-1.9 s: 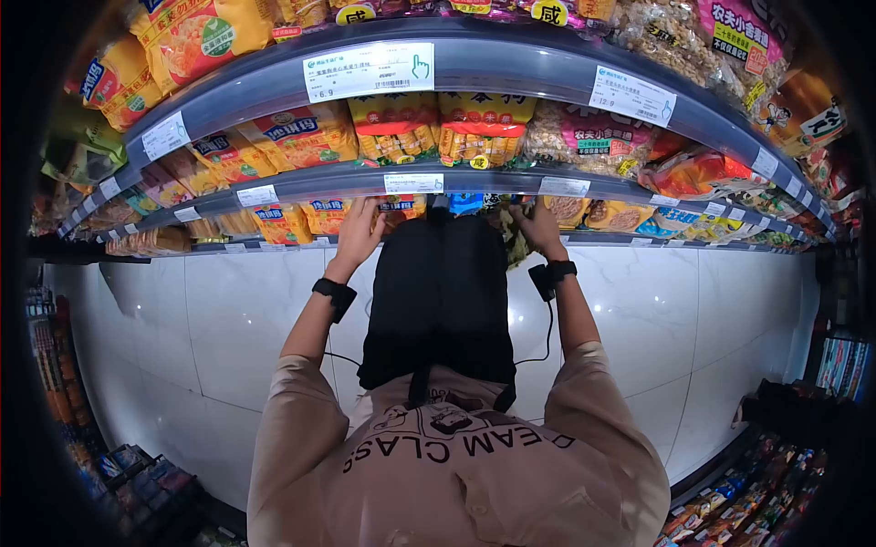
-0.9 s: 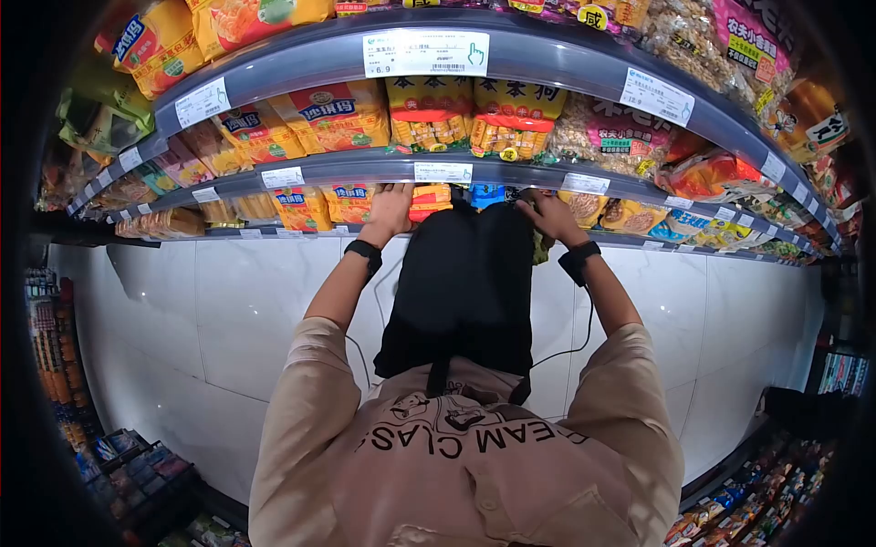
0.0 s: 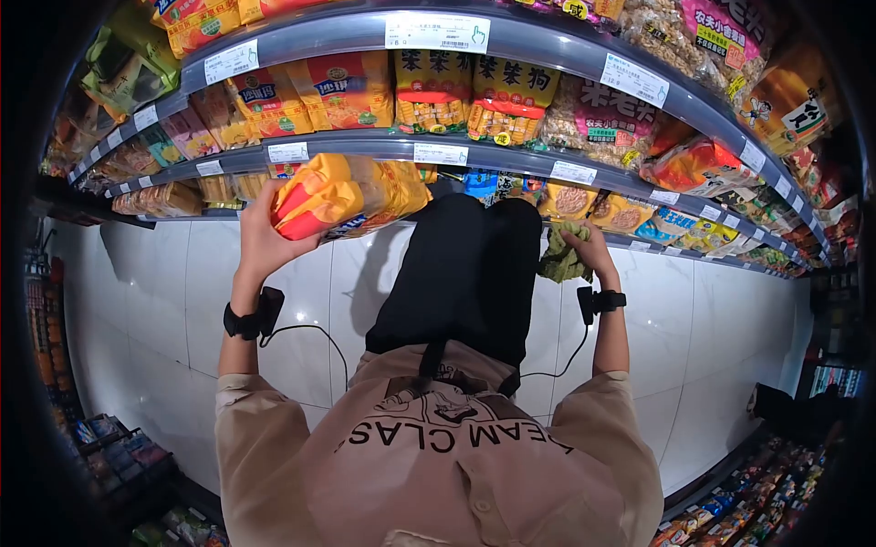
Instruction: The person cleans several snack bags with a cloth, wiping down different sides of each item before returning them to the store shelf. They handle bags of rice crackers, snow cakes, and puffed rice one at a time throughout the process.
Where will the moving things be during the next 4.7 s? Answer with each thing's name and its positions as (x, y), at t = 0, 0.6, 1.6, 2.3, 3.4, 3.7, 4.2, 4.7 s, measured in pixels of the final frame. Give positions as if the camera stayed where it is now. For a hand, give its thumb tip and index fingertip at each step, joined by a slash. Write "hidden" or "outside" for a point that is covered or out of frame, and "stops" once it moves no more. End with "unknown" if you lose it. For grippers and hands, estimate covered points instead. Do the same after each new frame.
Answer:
green cleaning cloth: (563, 253) (522, 218) (482, 215) (464, 206) (511, 248) (472, 184) (426, 205) (478, 195)
yellow sachima snack twin pack: (349, 196) (441, 203) (432, 184) (431, 182) (428, 228) (415, 230) (428, 231) (419, 232)
left hand: (324, 233)/(299, 186) (416, 242)/(398, 204) (414, 226)/(399, 196) (424, 231)/(408, 199) (363, 226)/(363, 216) (380, 226)/(370, 213) (362, 229)/(364, 214) (387, 239)/(376, 225)
right hand: (563, 233)/(570, 231) (533, 200)/(550, 195) (495, 197)/(507, 190) (467, 182)/(481, 179) (518, 223)/(531, 219) (458, 217)/(459, 185) (407, 247)/(403, 230) (465, 220)/(473, 198)

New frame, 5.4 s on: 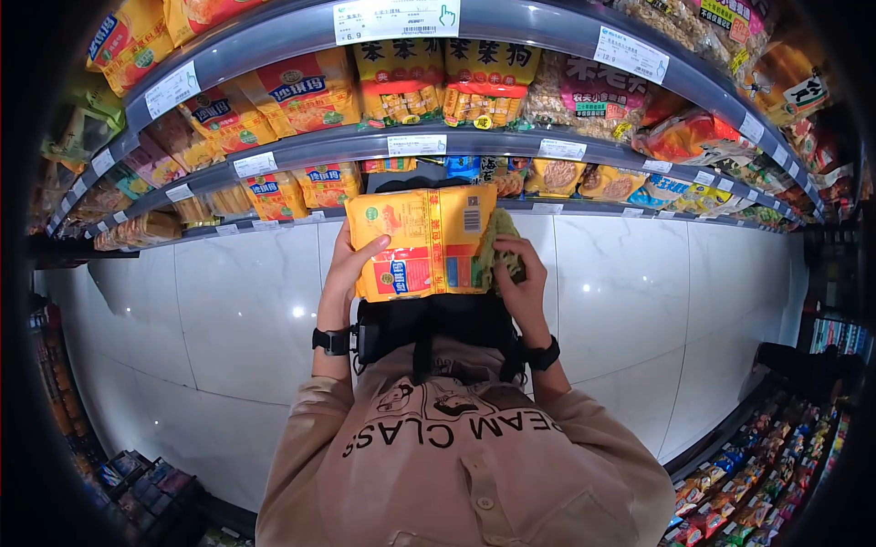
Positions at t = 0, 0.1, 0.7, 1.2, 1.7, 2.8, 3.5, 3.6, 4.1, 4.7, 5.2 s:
green cleaning cloth: (504, 246) (505, 227) (495, 237) (425, 222) (459, 266) (540, 204) (523, 224) (520, 224) (512, 222) stops
yellow sachima snack twin pack: (422, 241) (423, 241) (416, 240) (420, 251) (477, 271) (457, 248) (432, 222) (426, 226) stops
left hand: (384, 238)/(369, 211) (388, 237)/(373, 208) (373, 230)/(363, 213) (386, 248)/(362, 224) (448, 311)/(406, 255) (429, 284)/(391, 213) (398, 238)/(362, 173) (379, 224)/(350, 172) (439, 253)/(411, 232) (446, 245)/(419, 237) (442, 244)/(421, 230)
right hand: (500, 264)/(498, 245) (502, 236)/(501, 217) (496, 243)/(493, 220) (409, 254)/(406, 211) (454, 306)/(445, 277) (548, 213)/(552, 196) (537, 205)/(518, 190) (540, 211)/(521, 193) (492, 227)/(506, 204) stops

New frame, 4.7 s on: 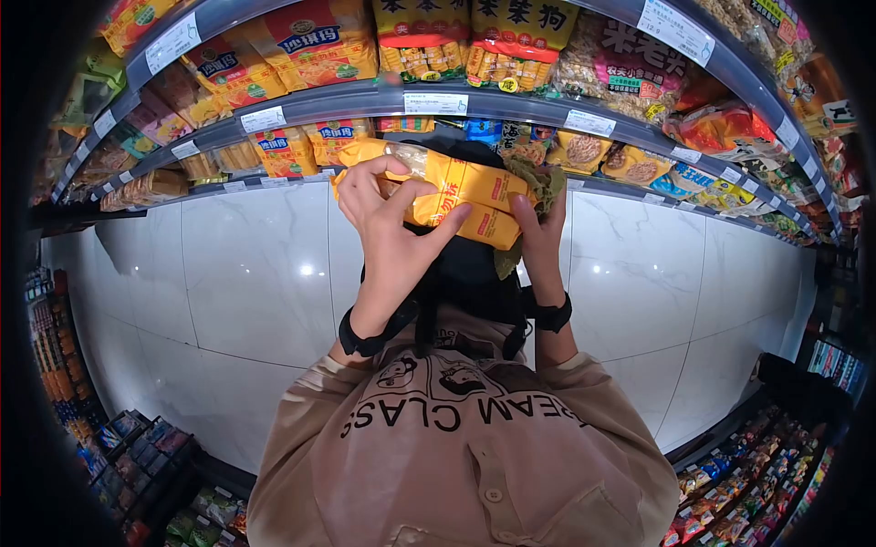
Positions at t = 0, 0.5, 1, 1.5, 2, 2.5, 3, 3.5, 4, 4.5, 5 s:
green cleaning cloth: (535, 191) (536, 190) (580, 187) (513, 197) (461, 191) (449, 230) (438, 267) (438, 295) (436, 236) (463, 198) (458, 167)
yellow sachima snack twin pack: (435, 191) (437, 189) (441, 188) (433, 230) (399, 256) (384, 218) (383, 262) (389, 281) (373, 181) (402, 152) (407, 137)
left hand: (460, 211)/(431, 200) (455, 209)/(434, 192) (461, 226)/(421, 137) (418, 240)/(441, 201) (375, 292)/(378, 305) (319, 243)/(277, 208) (363, 244)/(361, 211) (381, 262)/(389, 228) (366, 203)/(331, 150) (393, 169)/(365, 136) (393, 135)/(375, 119)
right hand: (514, 194)/(532, 169) (516, 191)/(532, 168) (564, 186)/(583, 179) (514, 207)/(512, 191) (473, 184)/(442, 204) (435, 254)/(418, 187) (408, 299)/(414, 255) (408, 310)/(421, 275) (401, 215)/(420, 156) (431, 169)/(440, 132) (430, 138)/(431, 134)

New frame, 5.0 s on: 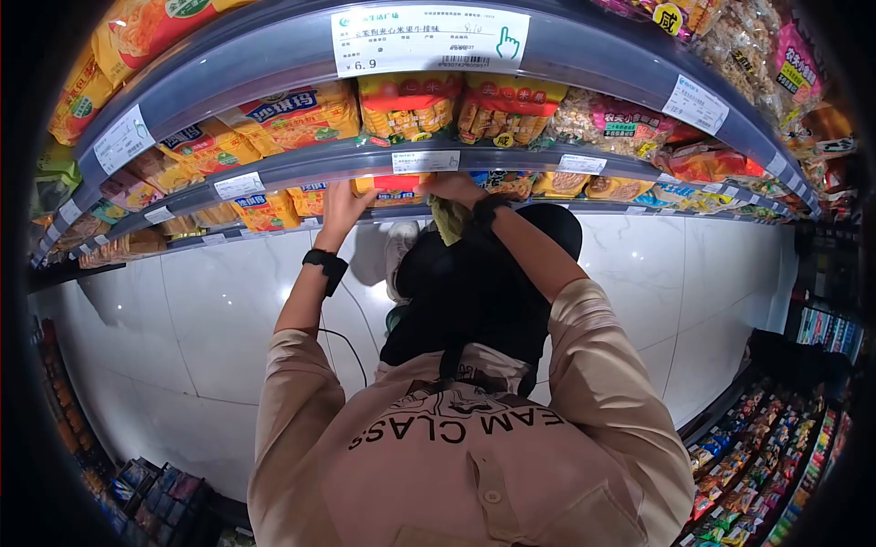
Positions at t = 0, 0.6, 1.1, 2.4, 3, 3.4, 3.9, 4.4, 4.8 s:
green cleaning cloth: (449, 216) (486, 267) (592, 321) (551, 303) (546, 291) (550, 293) (551, 274) (549, 271) (541, 280)
left hand: (379, 190)/(358, 173) (370, 221)/(368, 211) (374, 267)/(372, 269) (386, 253)/(390, 246) (384, 254)/(386, 252) (381, 260)/(385, 253) (391, 253)/(392, 248) (398, 251)/(397, 245) (397, 256)/(397, 262)
right hand: (417, 188)/(417, 182) (476, 243)/(471, 222) (612, 293)/(611, 286) (553, 277)/(554, 272) (545, 270)/(548, 268) (549, 267)/(548, 270) (545, 266)/(544, 273) (540, 263)/(539, 270) (538, 260)/(536, 267)

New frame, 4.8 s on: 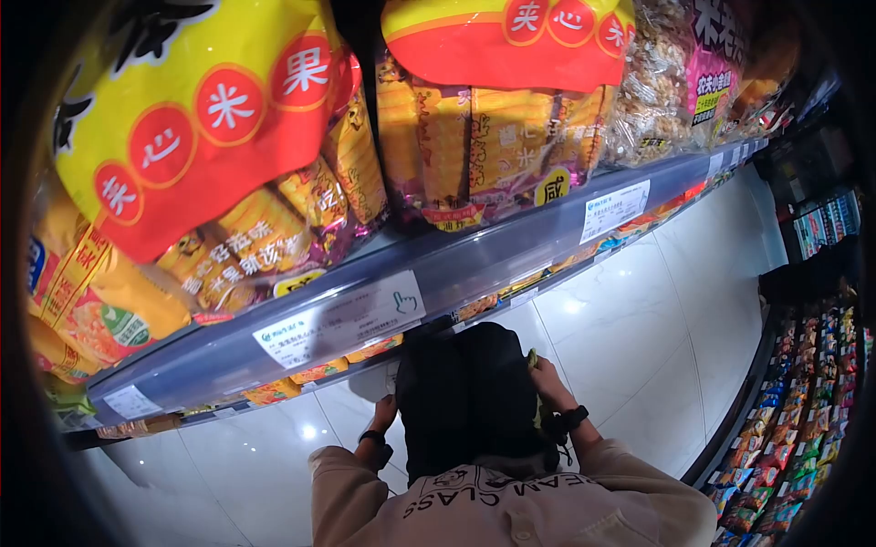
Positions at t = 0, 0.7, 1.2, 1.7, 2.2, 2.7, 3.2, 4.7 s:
green cleaning cloth: (534, 376) (518, 370) (629, 265) (689, 203) (696, 202) (702, 245) (731, 311) (415, 420)
red-orange snow cake bag: (660, 216) (660, 216) (660, 216) (660, 216) (675, 194) (696, 206) (738, 277) (445, 409)
left hand: (398, 393)/(400, 396) (340, 383)/(342, 375) (552, 350)/(559, 337) (673, 292)/(673, 279) (666, 247)/(645, 197) (689, 254)/(678, 207) (725, 332)/(732, 276) (386, 424)/(372, 405)
right hand: (524, 361)/(525, 366) (509, 367)/(512, 356) (653, 227)/(660, 217) (719, 175)/(711, 173) (720, 170)/(716, 161) (731, 209)/(722, 204) (777, 275)/(769, 259) (455, 463)/(419, 447)

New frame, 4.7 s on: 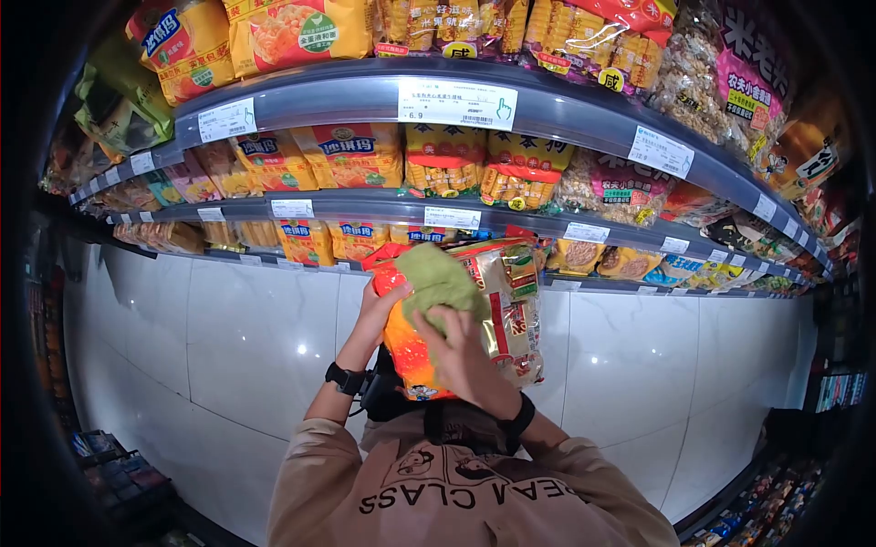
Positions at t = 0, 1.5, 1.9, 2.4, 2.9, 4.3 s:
green cleaning cloth: (438, 283) (489, 345) (499, 272) (459, 285) (446, 307) (434, 328)
right hand: (446, 352)/(428, 307) (484, 392)/(476, 373) (486, 328)/(480, 309) (466, 330)/(456, 305) (442, 354)/(438, 332) (436, 362)/(436, 334)

